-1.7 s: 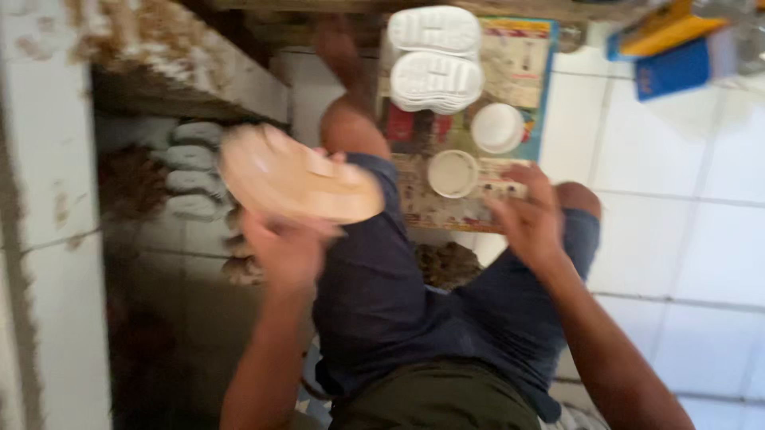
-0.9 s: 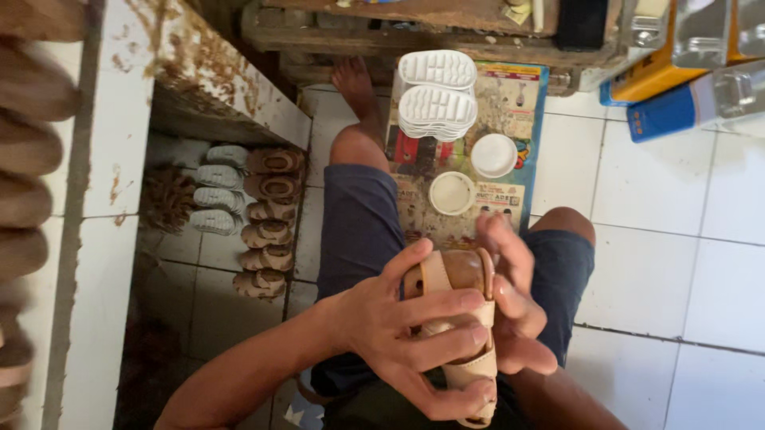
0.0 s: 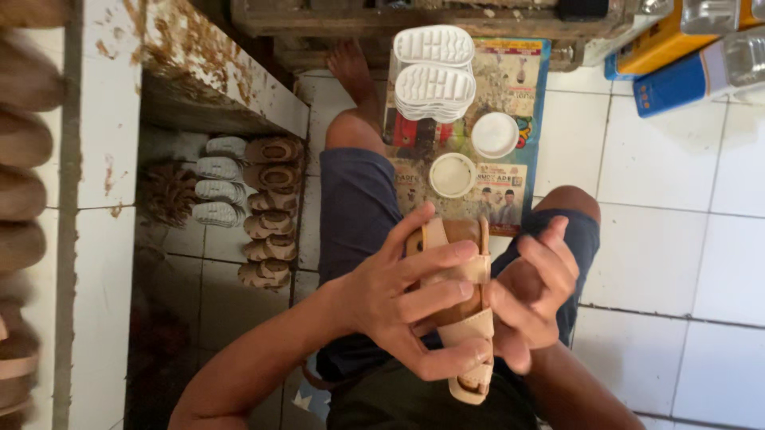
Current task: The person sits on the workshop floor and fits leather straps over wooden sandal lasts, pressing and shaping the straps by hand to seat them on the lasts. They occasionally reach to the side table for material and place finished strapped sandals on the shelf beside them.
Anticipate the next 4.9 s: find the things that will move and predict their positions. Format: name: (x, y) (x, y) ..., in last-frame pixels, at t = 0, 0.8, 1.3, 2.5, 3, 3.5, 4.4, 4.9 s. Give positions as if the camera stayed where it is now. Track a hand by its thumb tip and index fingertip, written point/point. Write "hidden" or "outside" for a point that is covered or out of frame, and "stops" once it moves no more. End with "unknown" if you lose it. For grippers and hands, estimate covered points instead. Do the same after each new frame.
beige strapped sandal on a wooden last: (457, 306) (464, 313) (460, 294) (463, 256) (416, 249) (450, 242) (479, 270) (479, 273)
left hand: (468, 306)/(478, 353) (474, 325)/(483, 366) (467, 310)/(478, 336) (469, 266)/(480, 270) (434, 260)/(414, 244) (459, 258)/(460, 251) (471, 281)/(484, 227) (477, 311)/(482, 225)
right hand: (523, 376)/(487, 280) (561, 387)/(521, 322) (532, 411)/(503, 324) (552, 383)/(498, 297) (442, 192)/(448, 167) (534, 319)/(493, 249) (548, 332)/(525, 264) (504, 261)/(509, 227)

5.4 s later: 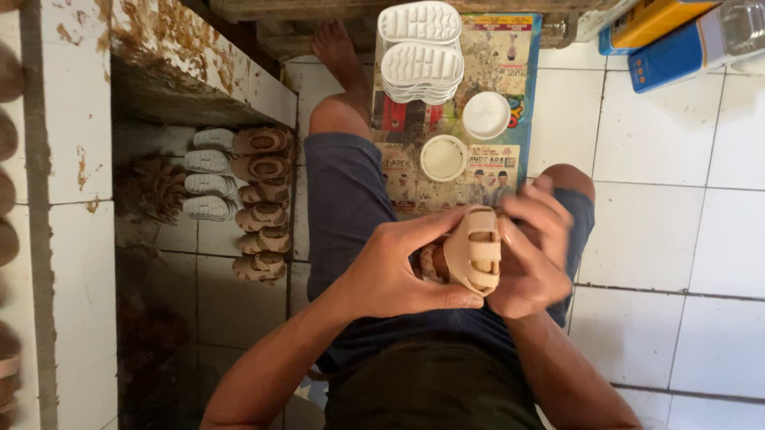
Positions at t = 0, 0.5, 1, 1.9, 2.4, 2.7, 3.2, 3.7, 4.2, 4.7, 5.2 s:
beige strapped sandal on a wooden last: (469, 252) (412, 231) (434, 236) (461, 261) (465, 248) (461, 242) (457, 230) (461, 234) (472, 255) (477, 253) (471, 249)
left hand: (474, 304)/(474, 207) (412, 238)/(406, 183) (446, 262)/(437, 173) (477, 273)/(469, 195) (479, 235)/(477, 189) (474, 219)/(479, 186) (461, 200)/(474, 195) (461, 200)/(480, 204) (473, 204)/(497, 228) (483, 232)/(490, 206) (483, 243)/(466, 188)
right hand: (527, 282)/(498, 214) (441, 181)/(447, 150) (516, 225)/(478, 179) (522, 269)/(497, 211) (546, 336)/(508, 258) (544, 332)/(505, 260) (506, 341)/(483, 266) (519, 333)/(484, 258) (524, 333)/(487, 254) (531, 347)/(495, 259) (534, 338)/(500, 254)

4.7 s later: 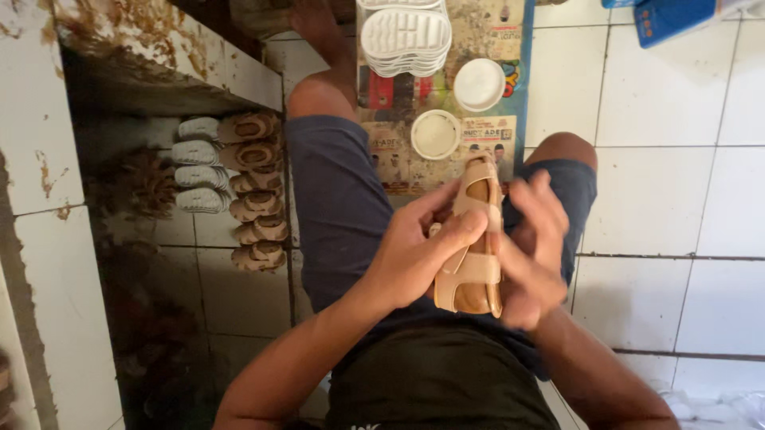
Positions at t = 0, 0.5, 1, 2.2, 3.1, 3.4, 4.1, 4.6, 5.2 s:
beige strapped sandal on a wooden last: (471, 236) (464, 233) (472, 242) (500, 258) (513, 276) (515, 277) (386, 192) (371, 211) (462, 221)
left hand: (475, 215)/(483, 185) (475, 228)/(457, 168) (484, 241)/(465, 170) (513, 322)/(500, 184) (501, 315)/(517, 227) (502, 304)/(528, 252) (370, 239)/(364, 159) (320, 172)/(392, 165) (431, 166)/(466, 190)
right hand: (528, 332)/(489, 242) (530, 323)/(494, 237) (557, 341)/(506, 253) (577, 333)/(544, 241) (594, 355)/(563, 265) (604, 363)/(553, 266) (463, 171)/(461, 147) (448, 174)/(452, 158) (453, 289)/(467, 194)

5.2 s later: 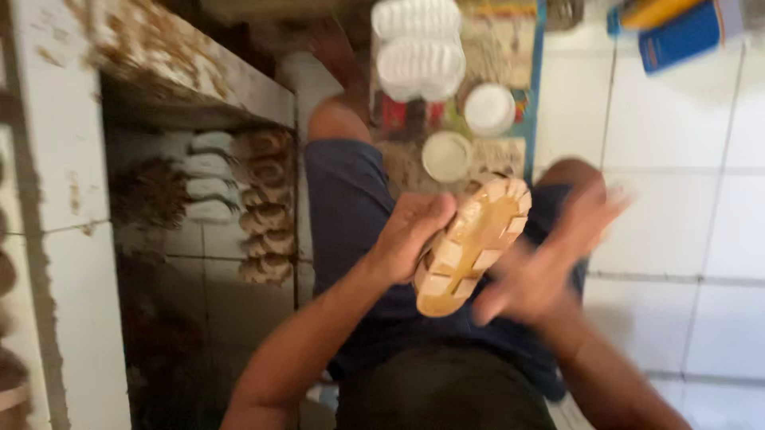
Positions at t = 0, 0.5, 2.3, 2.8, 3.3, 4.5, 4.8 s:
beige strapped sandal on a wooden last: (473, 244) (462, 218) (451, 97) hidden hidden outside outside
left hand: (444, 190)/(477, 213) (429, 181)/(460, 201) outside outside outside (376, 94)/(370, 119) (371, 92)/(365, 118)
right hand: (465, 312)/(479, 218) (458, 325)/(474, 223) (443, 139)/(513, 57) unknown

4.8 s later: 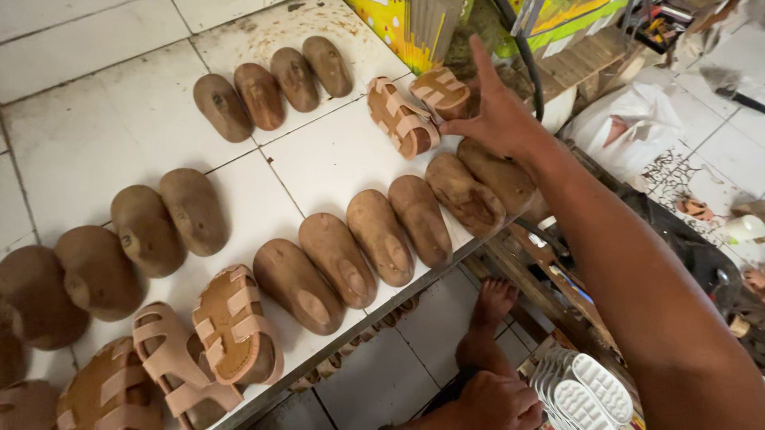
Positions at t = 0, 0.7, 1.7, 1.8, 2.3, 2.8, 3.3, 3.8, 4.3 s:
beige strapped sandal on a wooden last: (179, 364) (179, 364) (436, 353) (459, 363) outside outside outside outside outside
left hand: (556, 403)/(529, 404) (497, 341)/(501, 331) (384, 309)/(404, 300) (400, 322)/(424, 309) outside outside outside outside outside
right hand: (434, 130)/(471, 20) (608, 252)/(619, 237) outside outside outside outside outside outside outside

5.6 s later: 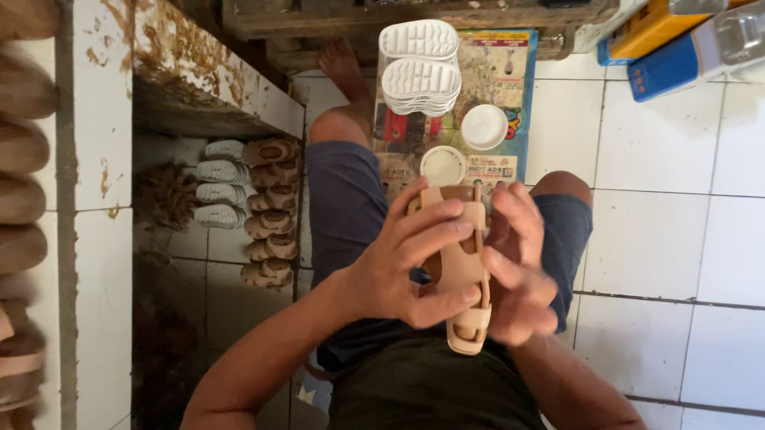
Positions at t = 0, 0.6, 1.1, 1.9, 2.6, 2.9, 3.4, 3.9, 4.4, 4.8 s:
beige strapped sandal on a wooden last: (459, 265) (456, 243) (462, 234) (385, 218) (457, 232) (471, 241) (472, 242) (469, 254) (464, 272) (464, 270)
left hand: (471, 292)/(473, 302) (467, 257)/(470, 254) (459, 251)/(470, 222) (402, 236)/(373, 194) (455, 245)/(452, 196) (463, 253)/(470, 196) (472, 279)/(470, 199) (471, 294)/(475, 208) (467, 281)/(480, 220) (473, 267)/(486, 229)
right hand: (552, 328)/(484, 258) (540, 349)/(497, 278) (531, 324)/(498, 250) (435, 189)/(438, 155) (547, 301)/(487, 227) (540, 289)/(498, 214) (501, 256)/(502, 216) (505, 262)/(498, 218) (520, 268)/(497, 219) (528, 278)/(501, 220)

